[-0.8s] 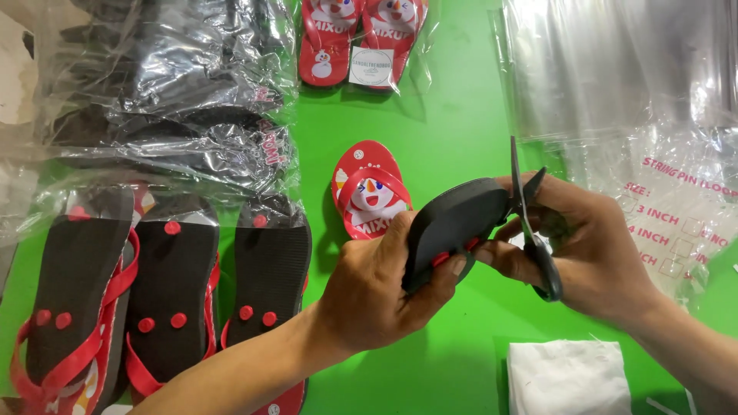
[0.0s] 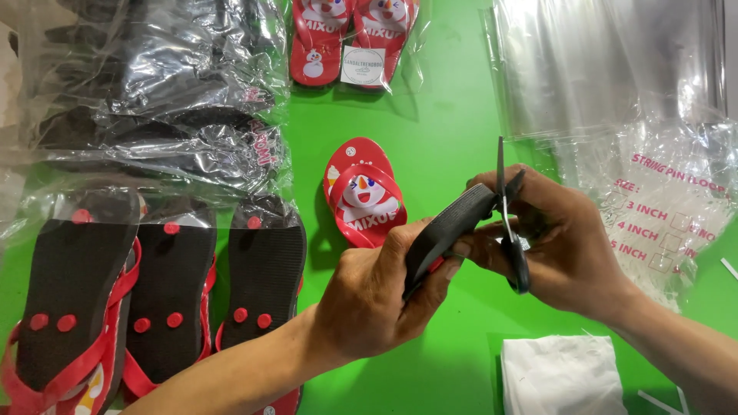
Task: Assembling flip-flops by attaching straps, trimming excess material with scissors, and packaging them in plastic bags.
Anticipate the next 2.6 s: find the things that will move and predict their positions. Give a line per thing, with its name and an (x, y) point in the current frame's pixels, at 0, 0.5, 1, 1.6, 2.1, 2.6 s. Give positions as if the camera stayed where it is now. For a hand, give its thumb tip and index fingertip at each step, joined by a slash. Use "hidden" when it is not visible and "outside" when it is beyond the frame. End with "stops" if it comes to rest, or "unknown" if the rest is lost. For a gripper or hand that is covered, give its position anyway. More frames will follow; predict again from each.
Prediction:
black-soled flip-flop with red strap: (446, 236) (430, 239) (433, 242) (457, 196) (482, 196) (478, 214)
black scissors: (509, 221) (523, 222) (522, 254) (562, 170) (557, 193) (544, 217)
left hand: (449, 267)/(434, 224) (460, 255)/(453, 224) (466, 261)/(446, 242) (469, 226)/(448, 168) (456, 238)/(453, 188) (441, 240)/(449, 204)
right hand: (464, 252)/(469, 196) (476, 258)/(470, 204) (476, 260)/(479, 215) (499, 216)/(505, 155) (478, 230)/(514, 151) (461, 225)/(508, 186)

